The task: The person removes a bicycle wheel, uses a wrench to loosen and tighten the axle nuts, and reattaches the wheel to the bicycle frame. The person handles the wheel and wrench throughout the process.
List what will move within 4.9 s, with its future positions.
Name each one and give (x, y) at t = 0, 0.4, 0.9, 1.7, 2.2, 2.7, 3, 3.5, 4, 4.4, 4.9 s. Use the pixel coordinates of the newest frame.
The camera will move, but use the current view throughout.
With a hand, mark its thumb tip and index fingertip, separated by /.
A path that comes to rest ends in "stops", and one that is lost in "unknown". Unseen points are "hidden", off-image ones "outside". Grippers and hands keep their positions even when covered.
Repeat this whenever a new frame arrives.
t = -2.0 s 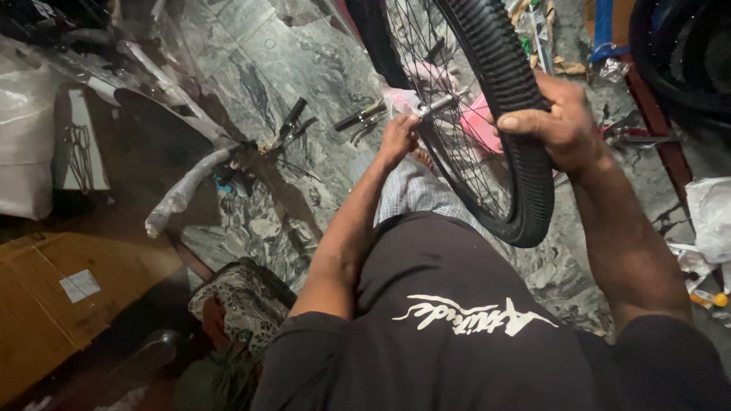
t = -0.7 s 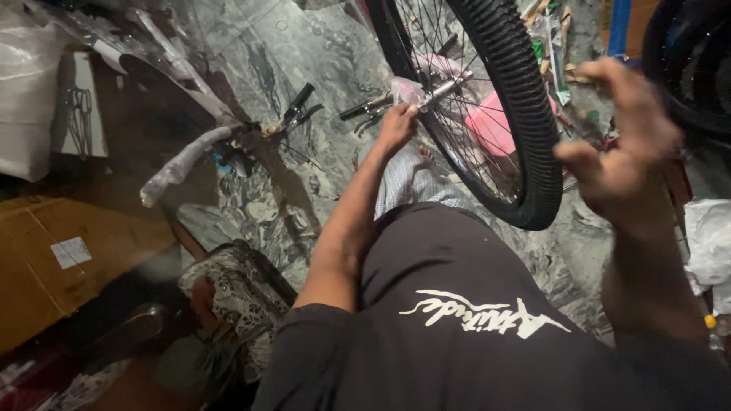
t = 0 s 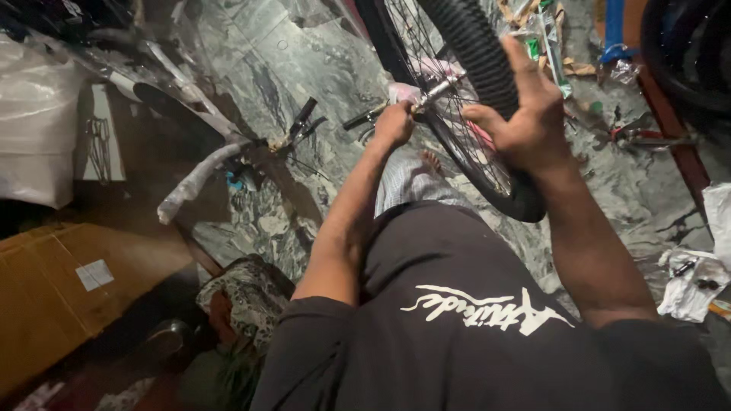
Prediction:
bicycle wheel with black knobby tire: (455, 82) (442, 90) (437, 85) (441, 82) (448, 65) stops
left hand: (412, 111)/(411, 111) (413, 115)/(414, 112) (407, 119)/(406, 114) (409, 113)/(409, 104) (411, 121)/(406, 111) (419, 126)/(407, 114) (415, 118)/(408, 114) (406, 115)/(404, 111) (408, 113)/(402, 106) (410, 117)/(400, 113) (401, 115)/(396, 109)
right hand: (464, 114)/(515, 45) (482, 168)/(507, 108) (470, 152)/(490, 90) (476, 144)/(499, 86) (523, 94)/(522, 87) (463, 76)/(463, 72) (456, 67)/(455, 65) (462, 69)/(455, 61) (453, 67)/(452, 70) (452, 77)/(449, 66) (444, 73)/(445, 75)

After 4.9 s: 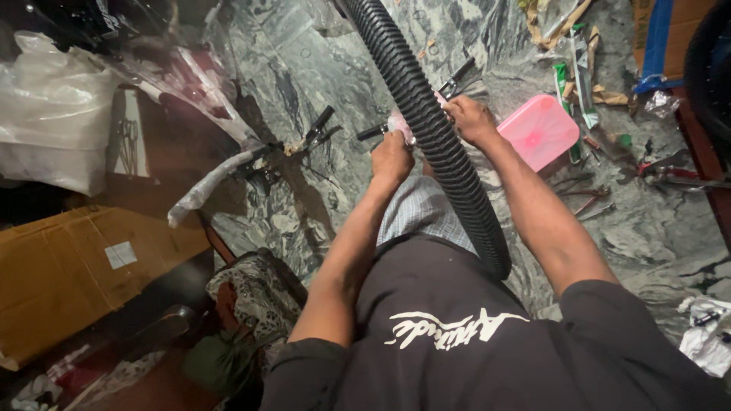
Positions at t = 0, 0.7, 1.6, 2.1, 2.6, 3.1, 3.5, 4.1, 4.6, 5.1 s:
left hand: (404, 147)/(401, 140) (406, 150)/(405, 142) (403, 148)/(401, 141) (400, 145)/(399, 135) (392, 151)/(387, 138) (409, 161)/(405, 134) (442, 231)/(445, 214) (536, 299)/(535, 283) (594, 314)/(594, 301) (671, 318)/(668, 309)
right hand: (451, 108)/(453, 107) (450, 105)/(450, 101) (445, 111)/(450, 111) (446, 117)/(450, 121) (442, 114)/(446, 117) (528, 199)/(523, 203) (519, 285)/(516, 285) (608, 326)/(603, 324) (655, 353)/(647, 351) (706, 348)/(699, 346)

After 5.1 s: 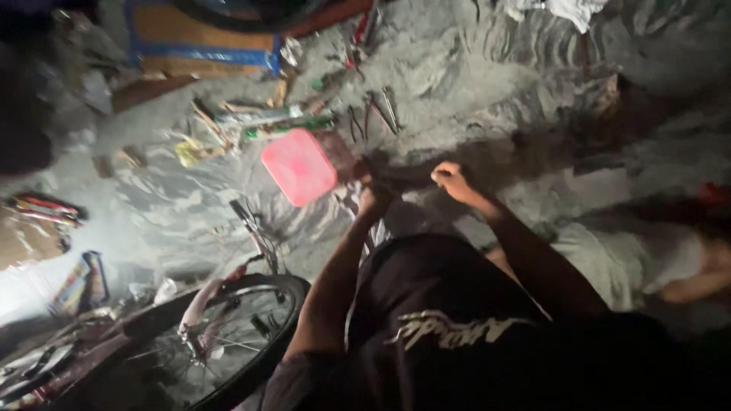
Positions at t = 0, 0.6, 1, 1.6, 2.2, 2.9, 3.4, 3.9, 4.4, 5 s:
silver ring wrench: hidden outside outside (376, 11) (347, 126) (359, 159) (352, 165) (354, 197) (351, 148) (362, 133)
dark-handled pliers: (356, 123) (356, 123) (356, 123) (356, 123) (356, 123) (356, 123) (356, 123) (356, 123) (356, 123) (372, 116)
left hand: (400, 190)/(394, 188) (397, 128)/(401, 131) (404, 105)/(404, 107) (396, 98)/(398, 102) (323, 115)/(328, 120) (355, 149)/(353, 144) (343, 165)/(337, 166) (342, 198)/(340, 194) (375, 200)/(377, 199) (377, 186)/(379, 186)
right hand: (430, 171)/(431, 173) (408, 74)/(411, 75) (380, 29)/(380, 16) (392, 45)/(390, 44) (386, 156)/(384, 155) (373, 164)/(365, 161) (362, 170)/(359, 163) (361, 198)/(362, 200) (357, 152)/(361, 154) (350, 127)/(357, 117)

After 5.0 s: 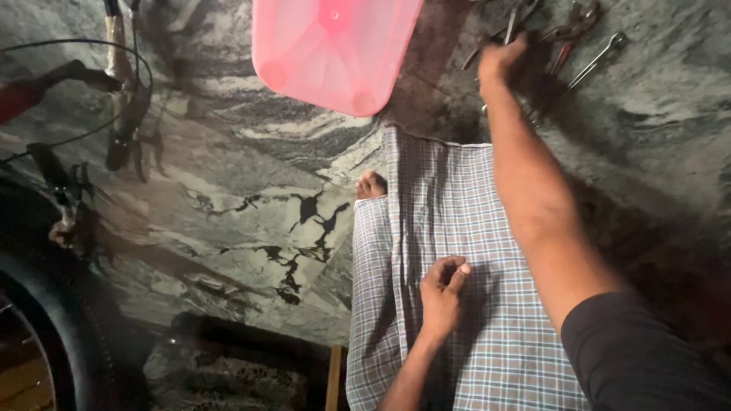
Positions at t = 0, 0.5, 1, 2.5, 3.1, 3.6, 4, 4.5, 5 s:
silver ring wrench: (493, 80) (573, 307) outside outside outside outside outside outside outside
dark-handled pliers: (505, 32) (542, 216) outside (47, 371) (61, 323) (35, 340) (42, 367) (94, 324) (86, 346)
left hand: (466, 268)/(464, 263) (426, 360)/(415, 335) outside outside outside outside outside outside outside
right hand: (482, 36)/(513, 29) (531, 325)/(527, 296) outside outside outside outside outside outside outside

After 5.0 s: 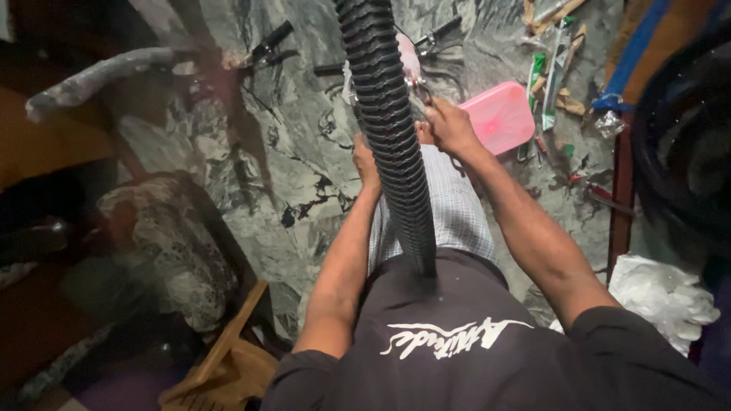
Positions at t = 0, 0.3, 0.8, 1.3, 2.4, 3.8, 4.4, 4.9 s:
silver ring wrench: (440, 128) (457, 76) (443, 139) (431, 48) (426, 49) (433, 113) (429, 116) (436, 116)
right hand: (426, 114)/(426, 104) (498, 65)/(455, 60) (438, 115)/(435, 114) (438, 19)/(429, 19) (429, 27)/(423, 13) (440, 110)/(437, 82) (428, 110)/(422, 89) (442, 104)/(437, 79)

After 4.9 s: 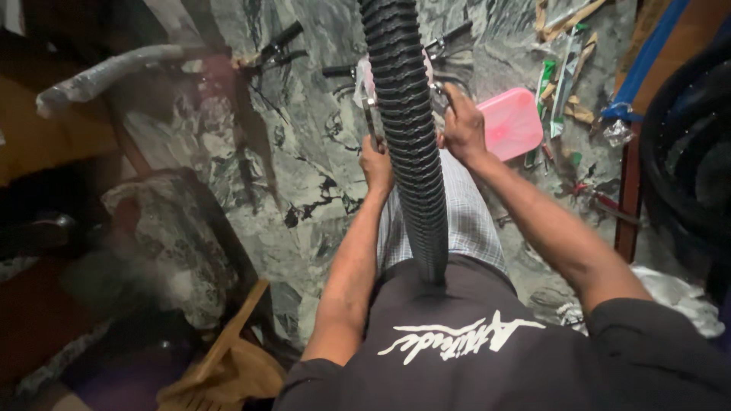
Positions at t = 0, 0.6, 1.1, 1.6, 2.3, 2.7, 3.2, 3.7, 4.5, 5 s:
silver ring wrench: (445, 114) (442, 119) (447, 136) (483, 125) (380, 135) (357, 75) (351, 102) (331, 99) (355, 67) (339, 65)
dark-handled pliers: (373, 124) (371, 123) (374, 126) (359, 118) (334, 75) (348, 73) (340, 84) (312, 74) (337, 53) (351, 41)
left hand: (382, 142)/(379, 137) (381, 143)/(380, 138) (384, 135)/(378, 131) (366, 134)/(366, 142) (344, 100)/(335, 95) (342, 100)/(343, 88) (331, 104)/(333, 88) (290, 72)/(302, 67) outside outside
right hand: (451, 102)/(447, 77) (440, 108)/(436, 90) (441, 107)/(440, 90) (484, 100)/(480, 107) (376, 144)/(381, 136) (347, 70)/(349, 83) (347, 71)/(351, 78) (332, 75)/(331, 78) (359, 48)/(364, 51) (342, 48)/(343, 48)

